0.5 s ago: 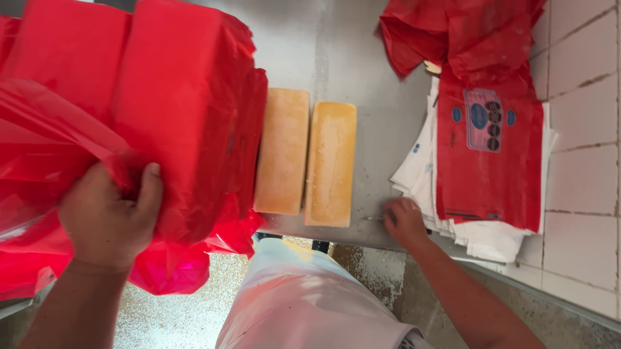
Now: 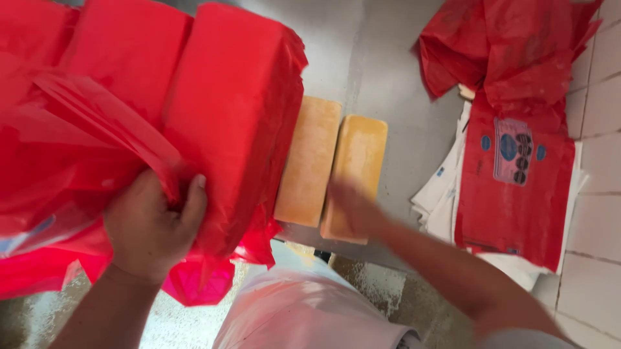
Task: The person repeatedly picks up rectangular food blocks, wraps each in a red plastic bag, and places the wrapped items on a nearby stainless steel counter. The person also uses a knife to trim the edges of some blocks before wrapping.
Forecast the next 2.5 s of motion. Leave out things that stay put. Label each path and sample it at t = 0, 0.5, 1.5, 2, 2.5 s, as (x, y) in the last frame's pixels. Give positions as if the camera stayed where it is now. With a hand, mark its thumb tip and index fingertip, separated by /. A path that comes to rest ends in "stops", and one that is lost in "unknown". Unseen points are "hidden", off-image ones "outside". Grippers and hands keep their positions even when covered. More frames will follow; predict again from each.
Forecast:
yellow cheese block: (356, 174) (356, 174) (349, 198) (384, 191) (418, 216)
empty red plastic bag: (78, 163) (75, 167) (60, 167) (64, 167) (273, 160)
left hand: (198, 181)/(170, 200) (202, 185)/(178, 198) (202, 184)/(183, 198) (198, 183)/(171, 198) (383, 206)/(388, 188)
right hand: (333, 234)/(328, 206) (382, 128)/(388, 118) (379, 136)/(373, 143) (386, 226)/(404, 169) (418, 237)/(424, 178)

